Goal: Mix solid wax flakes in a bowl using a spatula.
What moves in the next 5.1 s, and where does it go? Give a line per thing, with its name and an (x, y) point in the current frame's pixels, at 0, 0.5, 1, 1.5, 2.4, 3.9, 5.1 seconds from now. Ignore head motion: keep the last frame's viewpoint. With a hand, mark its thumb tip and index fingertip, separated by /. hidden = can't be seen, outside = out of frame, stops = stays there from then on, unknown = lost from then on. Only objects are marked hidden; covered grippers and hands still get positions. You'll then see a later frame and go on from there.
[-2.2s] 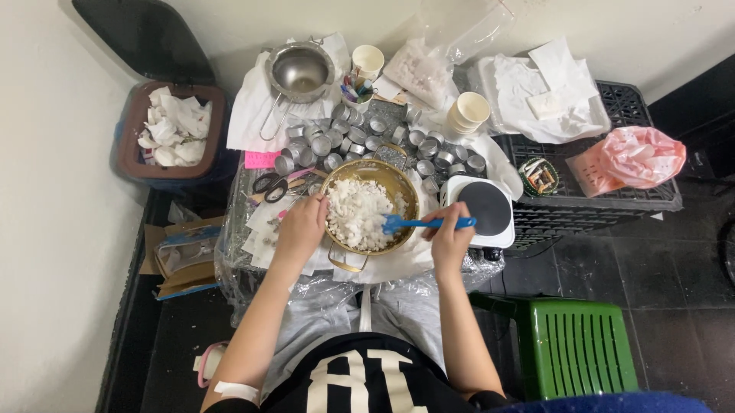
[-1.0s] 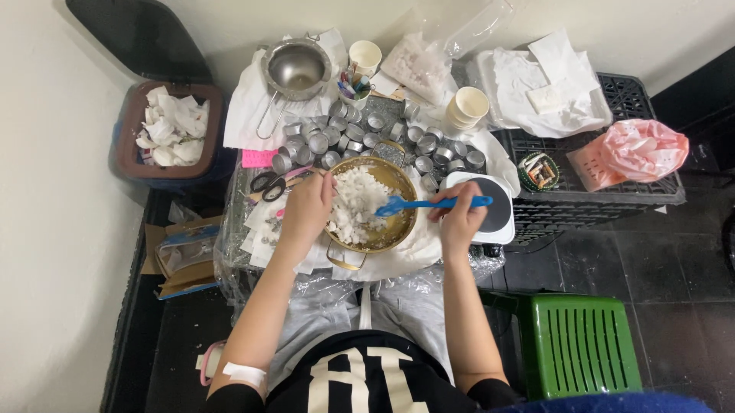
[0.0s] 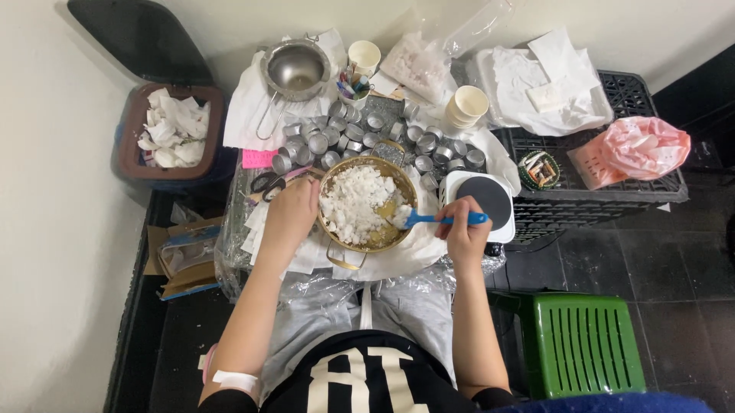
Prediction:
blue spatula: (441, 219) (418, 211) (404, 224) (438, 207) (418, 201) (399, 182) (422, 207)
thin metal spoon: (318, 186) (340, 196) hidden hidden hidden hidden hidden
white wax flakes: (357, 202) (361, 203) (363, 202) (358, 201) (360, 202) (369, 213) (360, 213)
left hand: (317, 183)/(312, 191) (337, 182)/(337, 194) (336, 193)/(329, 206) (315, 171)/(314, 179) (335, 173)/(333, 177) (355, 169)/(353, 168) (314, 196)/(313, 193)
right hand: (463, 201)/(451, 215) (452, 195)/(435, 206) (428, 205)/(419, 216) (462, 194)/(451, 203) (437, 195)/(427, 202) (408, 184)/(405, 186) (450, 184)/(434, 216)

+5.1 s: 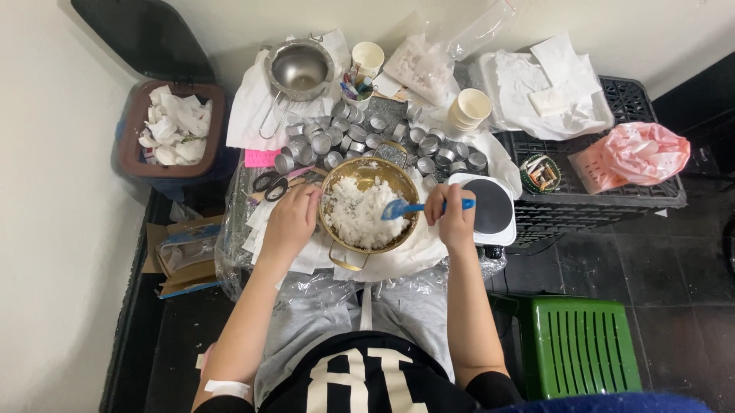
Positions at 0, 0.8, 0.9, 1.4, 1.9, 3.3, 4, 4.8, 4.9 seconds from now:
blue spatula: (425, 206) (398, 214) (425, 212) (424, 215) (431, 214) (419, 209) (428, 202) (420, 211) (431, 212)
thin metal spoon: hidden hidden hidden (336, 207) hidden hidden (350, 189) hidden hidden
left hand: (317, 195)/(316, 192) (330, 204)/(328, 201) (331, 207)/(330, 206) (338, 208)/(335, 207) (334, 200)/(331, 198) (321, 181)/(322, 185) (345, 182)/(348, 188) (333, 194)/(329, 199) (339, 193)/(336, 201)
right hand: (453, 185)/(437, 216) (423, 198)/(409, 222) (452, 204)/(431, 220) (460, 208)/(436, 227) (480, 205)/(449, 223) (457, 199)/(432, 218) (451, 188)/(436, 210) (458, 196)/(437, 214) (453, 190)/(440, 215)

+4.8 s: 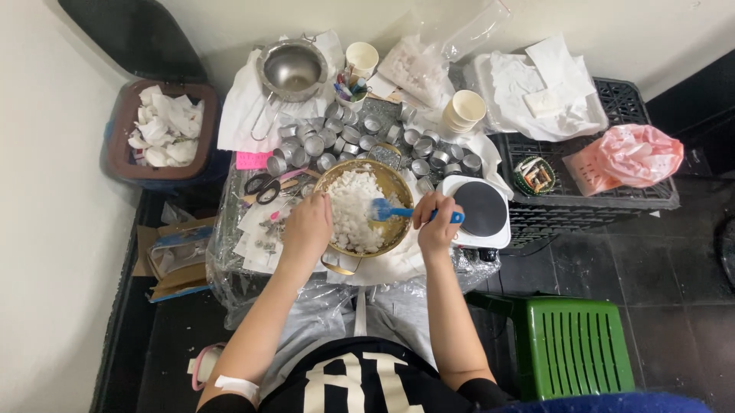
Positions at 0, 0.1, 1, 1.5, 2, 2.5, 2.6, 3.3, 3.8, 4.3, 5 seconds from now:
blue spatula: (415, 213) (426, 214) (421, 209) (410, 212) (421, 198) (441, 213) (430, 217) (435, 216) (429, 201) (407, 212) (426, 211)
thin metal spoon: hidden hidden (333, 196) (328, 193) (323, 190) (317, 186) (318, 186) (324, 186) (328, 186) hidden hidden
left hand: (327, 196)/(322, 201) (333, 195)/(330, 203) (324, 186)/(330, 200) (328, 184)/(327, 194) (317, 171)/(318, 177) (311, 181)/(314, 187) (314, 183)/(313, 188) (315, 177)/(313, 183) (323, 175)/(326, 184) (338, 186)/(338, 191) (335, 192)/(333, 200)
right hand: (453, 198)/(432, 216) (448, 193)/(435, 217) (462, 187)/(435, 205) (446, 194)/(424, 209) (444, 182)/(426, 200) (479, 200)/(452, 221) (460, 195)/(442, 217) (477, 189)/(454, 211) (474, 183)/(445, 199) (439, 194)/(419, 210) (448, 191)/(433, 213)

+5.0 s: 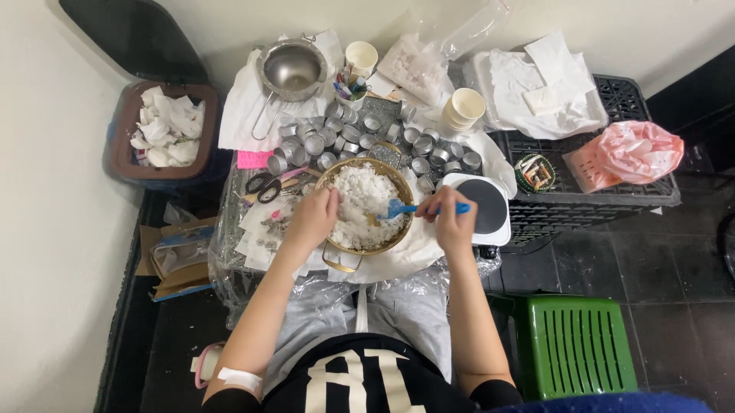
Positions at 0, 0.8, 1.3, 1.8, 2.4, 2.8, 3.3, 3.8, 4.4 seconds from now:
blue spatula: (425, 209) (375, 206) (354, 202) (355, 202) (367, 199) (382, 189) (390, 181) (410, 180) (397, 173)
thin metal spoon: hidden (315, 194) (311, 193) (311, 194) (312, 194) (315, 196) (322, 191) (345, 187) (346, 185)
left hand: (334, 190)/(332, 199) (298, 179)/(305, 182) (296, 180)/(302, 183) (293, 180)/(299, 185) (292, 181)/(299, 186) (294, 182)/(300, 187) (312, 181)/(313, 185) (343, 187)/(343, 188) (346, 187)/(345, 185)
right hand: (446, 189)/(431, 211) (394, 187)/(383, 209) (370, 186)/(363, 209) (373, 179)/(364, 205) (389, 177)/(377, 203) (399, 170)/(390, 192) (396, 171)/(388, 185) (425, 160)/(411, 175) (406, 163)/(396, 172)

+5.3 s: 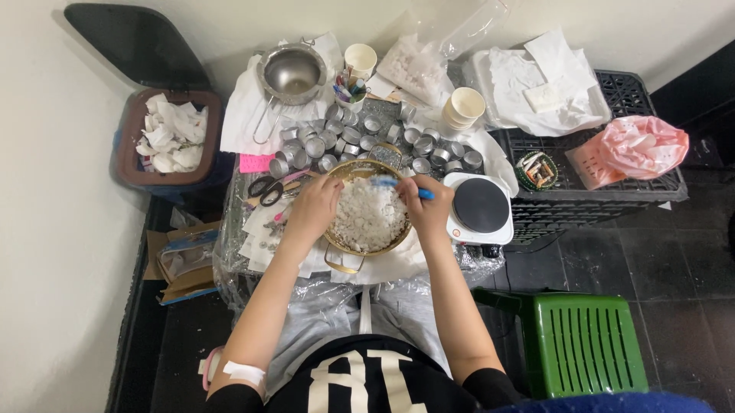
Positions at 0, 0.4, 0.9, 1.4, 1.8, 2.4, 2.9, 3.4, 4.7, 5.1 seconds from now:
blue spatula: (404, 188) (432, 210) (431, 206) (412, 200) (422, 217) (424, 207) (419, 209) (418, 206) (417, 207) (413, 225)
left hand: (340, 189)/(338, 184) (325, 194)/(327, 196) (325, 186)/(332, 190) (341, 184)/(345, 188) (329, 199)/(325, 203) (323, 185)/(322, 188) (322, 197)/(322, 208) (335, 194)/(336, 203) (332, 182)/(337, 189) (330, 198)/(328, 210)
right hand: (404, 177)/(399, 186) (452, 192)/(434, 211) (468, 190)/(441, 210) (438, 183)/(421, 202) (446, 188)/(430, 213) (442, 191)/(433, 213) (416, 200)/(418, 209) (447, 185)/(428, 203) (458, 197)/(433, 212) (449, 195)/(426, 217)

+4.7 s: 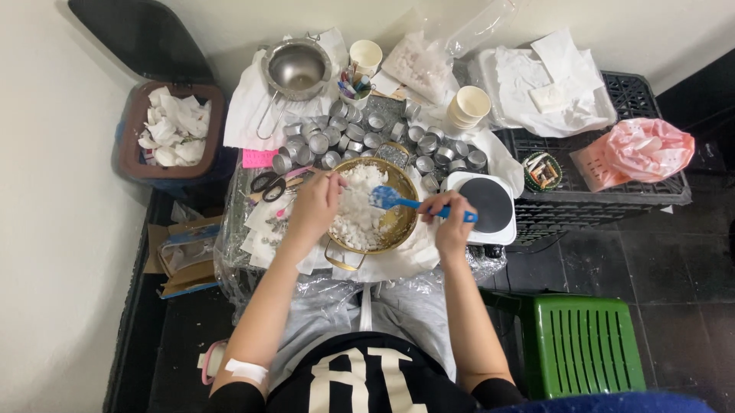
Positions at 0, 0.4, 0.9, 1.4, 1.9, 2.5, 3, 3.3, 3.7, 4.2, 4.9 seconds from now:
blue spatula: (420, 206) (416, 224) (442, 207) (435, 213) (422, 214) (415, 212) (402, 215) (426, 221) (444, 214) (441, 211) (423, 210)
thin metal spoon: (343, 187) (342, 188) (340, 189) (338, 190) (347, 197) (343, 193) (353, 200) (327, 199) (329, 195) (331, 189) hidden
left hand: (336, 179)/(340, 186) (333, 195)/(331, 207) (323, 176)/(324, 185) (333, 182)/(336, 189) (340, 188)/(343, 198) (335, 183)/(339, 190) (349, 195)/(350, 200) (321, 193)/(326, 199) (320, 195)/(321, 201) (326, 183)/(330, 192) (327, 185)/(330, 194)
right hand: (462, 197)/(437, 211) (453, 194)/(430, 217) (479, 184)/(453, 203) (479, 202)/(450, 218) (463, 195)/(437, 211) (444, 204)/(427, 220) (422, 202)/(411, 222) (452, 208)/(432, 229) (489, 198)/(461, 221) (491, 202)/(460, 215) (457, 195)/(437, 212)

